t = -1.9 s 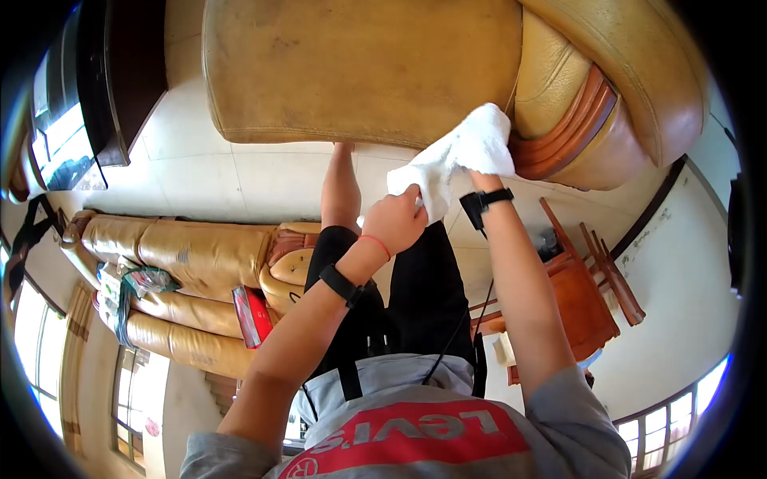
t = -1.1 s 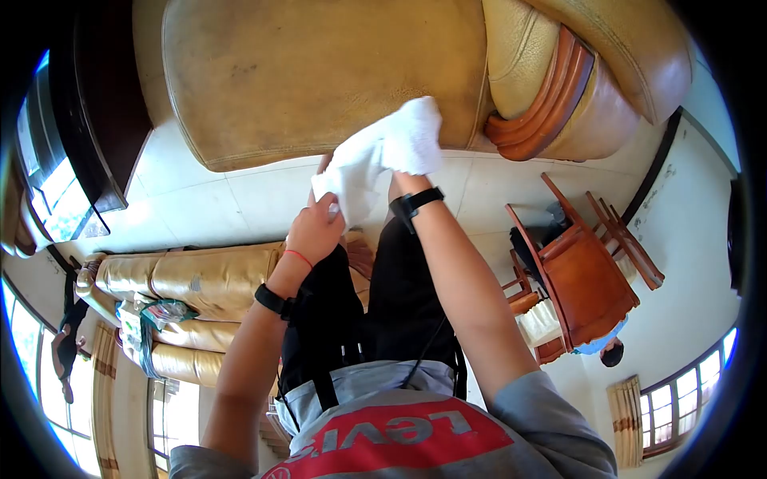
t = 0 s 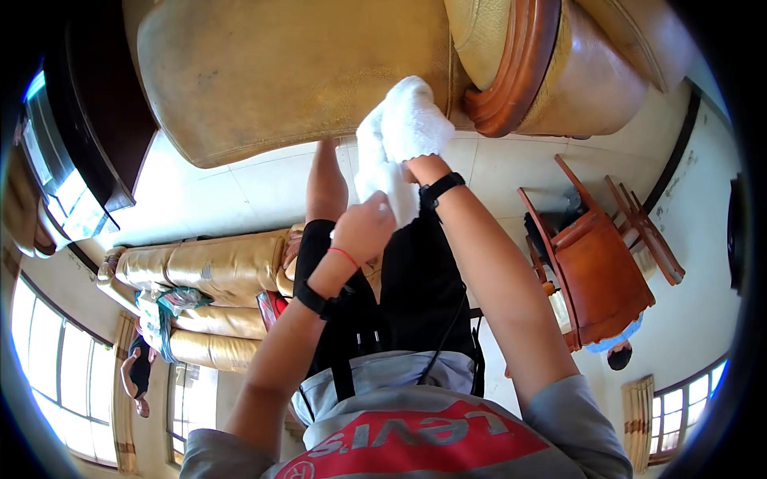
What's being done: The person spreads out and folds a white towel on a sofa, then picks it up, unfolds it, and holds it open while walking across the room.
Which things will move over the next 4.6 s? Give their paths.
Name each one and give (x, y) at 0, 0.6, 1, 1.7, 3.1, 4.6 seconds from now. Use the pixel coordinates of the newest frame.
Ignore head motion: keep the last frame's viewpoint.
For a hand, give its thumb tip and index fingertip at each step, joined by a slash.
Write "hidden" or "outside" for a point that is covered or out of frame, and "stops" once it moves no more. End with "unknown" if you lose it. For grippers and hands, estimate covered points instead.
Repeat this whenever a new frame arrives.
white towel: (395, 138) (325, 123) (275, 143) (353, 167) (345, 155) (316, 155)
left hand: (384, 207)/(383, 206) (284, 213)/(286, 203) (270, 231)/(272, 225) (343, 226)/(344, 225) (280, 163)/(281, 161) (252, 134)/(248, 133)
right hand: (395, 112)/(406, 103) (345, 92)/(345, 83) (273, 118)/(280, 114) (338, 152)/(329, 139) (353, 120)/(369, 123) (321, 135)/(313, 129)

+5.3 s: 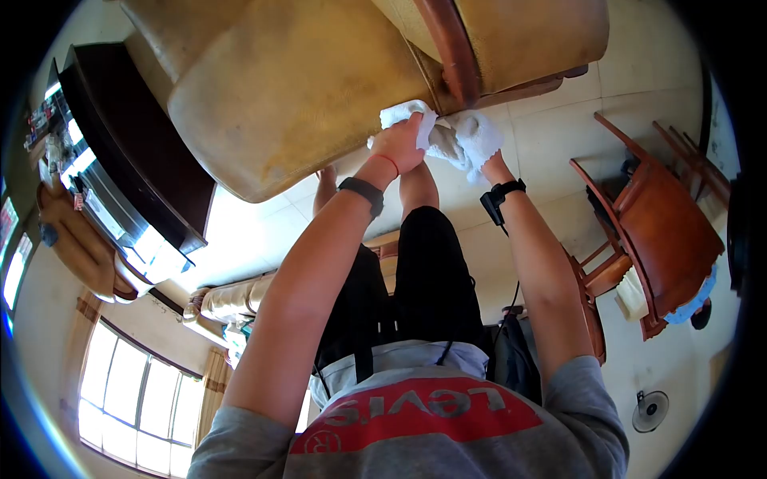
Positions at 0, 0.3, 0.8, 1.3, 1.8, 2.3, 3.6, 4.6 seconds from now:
white towel: (446, 138) (389, 135) (270, 171) (244, 193) (296, 180) (445, 135) (199, 210) (272, 133)
left hand: (422, 148)/(418, 119) (353, 147)/(358, 139) (253, 187)/(249, 186) (235, 214)/(227, 212) (279, 199)/(270, 200) (420, 122)/(407, 109) (201, 225)/(199, 226) (266, 161)/(265, 149)
right hand: (460, 122)/(464, 122) (388, 114)/(399, 113) (261, 156)/(271, 152) (239, 184)/(243, 180) (291, 162)/(296, 158) (464, 124)/(468, 124) (199, 213)/(205, 207) (258, 121)/(274, 114)

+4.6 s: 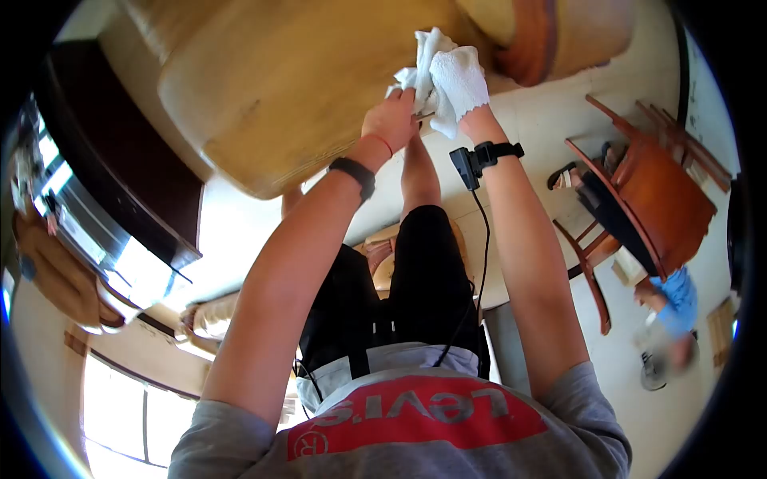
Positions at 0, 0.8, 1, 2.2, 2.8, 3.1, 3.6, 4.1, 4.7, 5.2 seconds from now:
white towel: (441, 79) (371, 106) (369, 97) (486, 77) (464, 42) (461, 39) (461, 28) (458, 21) stops
left hand: (412, 116)/(409, 100) (358, 161)/(342, 153) (384, 147)/(368, 138) (305, 99)/(292, 85) (414, 56)/(404, 61) (415, 36)/(400, 66) (395, 3)/(375, 35) (393, 2)/(371, 32) stops
right hand: (437, 58)/(445, 56) (355, 99)/(355, 81) (362, 105)/(356, 87) (571, 119)/(572, 98) (560, 77)/(554, 81) (530, 57)/(529, 75) (533, 8)/(536, 32) outside/(533, 15) outside/(530, 11) outside/(531, 10)

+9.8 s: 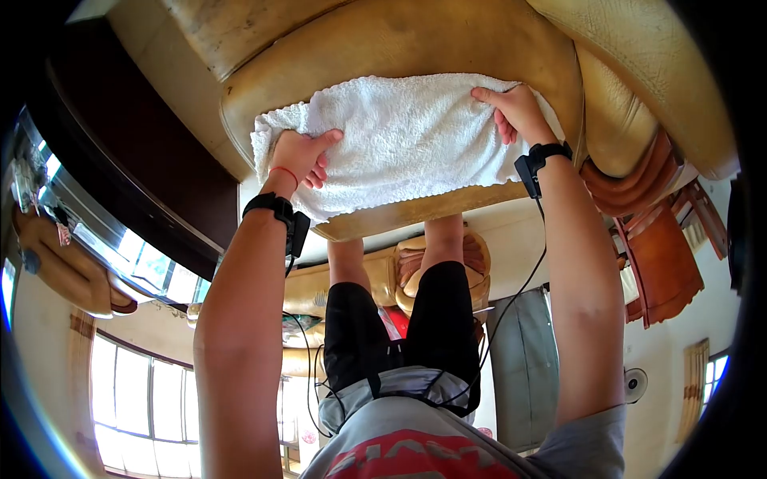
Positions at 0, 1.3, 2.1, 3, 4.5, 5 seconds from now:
white towel: (405, 139) (401, 140) (402, 138) (400, 138) (423, 155) (412, 177)
left hand: (342, 133)/(318, 164) (340, 135)/(319, 165) (340, 134)/(319, 164) (338, 137)/(317, 165) (392, 162)/(376, 148) (400, 195)/(392, 198)
right hand: (472, 93)/(503, 120) (473, 93)/(501, 120) (473, 92)/(502, 119) (474, 92)/(504, 120) (453, 149)/(480, 127) (434, 194)/(439, 190)

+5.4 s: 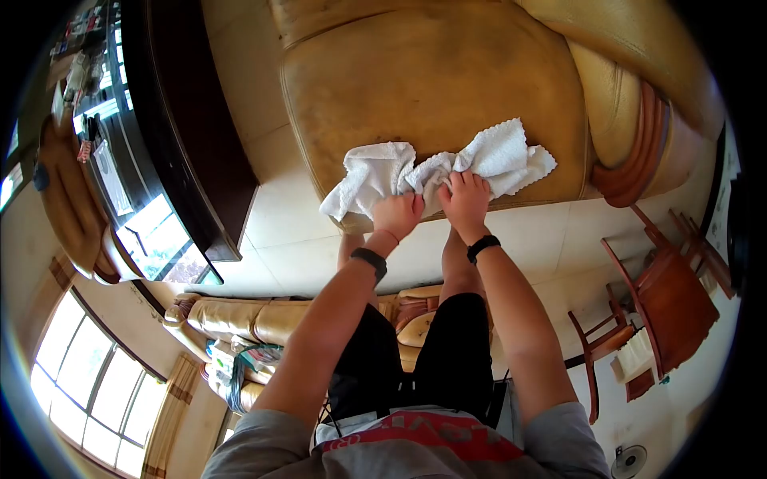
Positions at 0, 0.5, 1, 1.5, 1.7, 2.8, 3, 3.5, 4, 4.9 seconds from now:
white towel: (431, 174) (425, 178) (419, 192) (389, 189) (355, 198) (384, 223) (410, 229) (516, 341) (573, 471) (601, 468)
left hand: (418, 199)/(407, 207) (398, 202)/(389, 186) (343, 190)/(331, 171) (319, 255)/(311, 252) (317, 298)/(306, 307) (287, 317)/(264, 320) (277, 299)/(270, 307) (286, 352)/(277, 347) outside outside
right hand: (445, 185)/(452, 182) (439, 171)/(458, 180) (466, 200)/(480, 204) (486, 172)/(480, 172) (534, 172)/(515, 149) (595, 209)/(577, 156) (598, 227)/(586, 171) (649, 334)/(661, 275) (675, 377)/(687, 361) (635, 431)/(641, 423)

